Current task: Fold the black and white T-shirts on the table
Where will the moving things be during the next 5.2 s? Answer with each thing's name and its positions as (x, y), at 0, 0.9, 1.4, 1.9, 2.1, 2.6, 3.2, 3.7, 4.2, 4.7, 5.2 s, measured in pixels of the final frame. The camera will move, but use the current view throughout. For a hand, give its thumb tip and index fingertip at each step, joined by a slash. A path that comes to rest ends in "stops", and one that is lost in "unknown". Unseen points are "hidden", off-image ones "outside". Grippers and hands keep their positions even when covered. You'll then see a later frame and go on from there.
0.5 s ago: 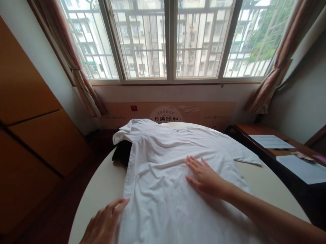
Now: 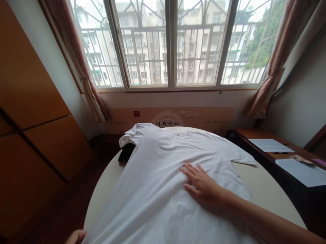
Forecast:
white T-shirt: (176, 182) (179, 180) (179, 177) (180, 176) (183, 178) (186, 179) (184, 181) (183, 180) (180, 178) (180, 178) (183, 179)
right hand: (185, 187)/(181, 170) (183, 197)/(178, 172) (184, 199)/(178, 174) (190, 183)/(184, 166) (203, 162)/(201, 151) (216, 151)/(221, 146) (211, 139)/(214, 136) (201, 138)/(201, 135) (200, 151)/(200, 145) (201, 149)/(203, 143) (203, 150)/(205, 144)

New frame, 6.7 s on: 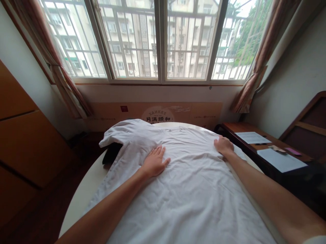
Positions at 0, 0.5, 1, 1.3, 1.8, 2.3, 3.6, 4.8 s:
white T-shirt: (177, 178) (177, 178) (175, 178) (170, 180) (171, 181) (170, 179) (166, 176) (163, 176)
left hand: (169, 158)/(164, 148) (169, 158)/(165, 148) (169, 159)/(165, 148) (169, 159)/(165, 149) (170, 159)/(165, 149) (171, 146)/(170, 140) (177, 131)/(173, 126) (223, 243)/(211, 240)
right hand: (217, 139)/(220, 137) (233, 145)/(238, 143) (206, 132)/(209, 128) (181, 134)/(182, 133) (182, 149)/(188, 151) (190, 137)/(186, 133) (194, 130)/(200, 127) (205, 153)/(204, 146)

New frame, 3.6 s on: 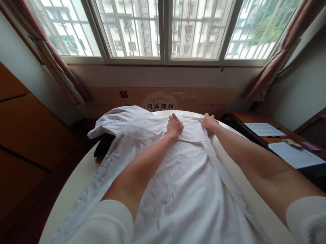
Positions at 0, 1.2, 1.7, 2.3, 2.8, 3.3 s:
white T-shirt: (166, 169) (162, 176) (157, 174) (156, 175) (159, 170) (159, 170)
left hand: (179, 122)/(176, 115) outside unknown
right hand: (200, 120)/(206, 117) (212, 149)/(211, 141) (201, 153)/(198, 143) (194, 161)/(193, 144) (192, 161)/(191, 145) (198, 153)/(194, 139)

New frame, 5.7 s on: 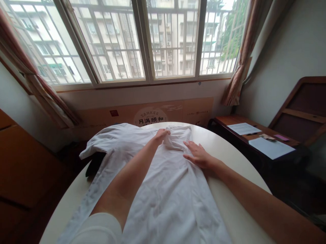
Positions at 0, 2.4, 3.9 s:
white T-shirt: (152, 180) (147, 184) (155, 174)
left hand: (172, 132)/(169, 133) (182, 223)/(168, 230) (162, 128)/(162, 127)
right hand: (183, 156)/(183, 143) (184, 152)/(182, 145) (170, 145)/(170, 147)

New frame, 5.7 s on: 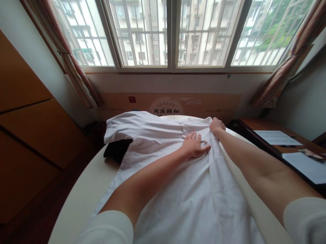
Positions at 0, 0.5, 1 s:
left hand: (212, 146)/(200, 135) (173, 127)/(171, 125) (175, 123)/(169, 119)
right hand: (212, 124)/(213, 123) (191, 127)/(191, 122) (184, 130)/(186, 124)

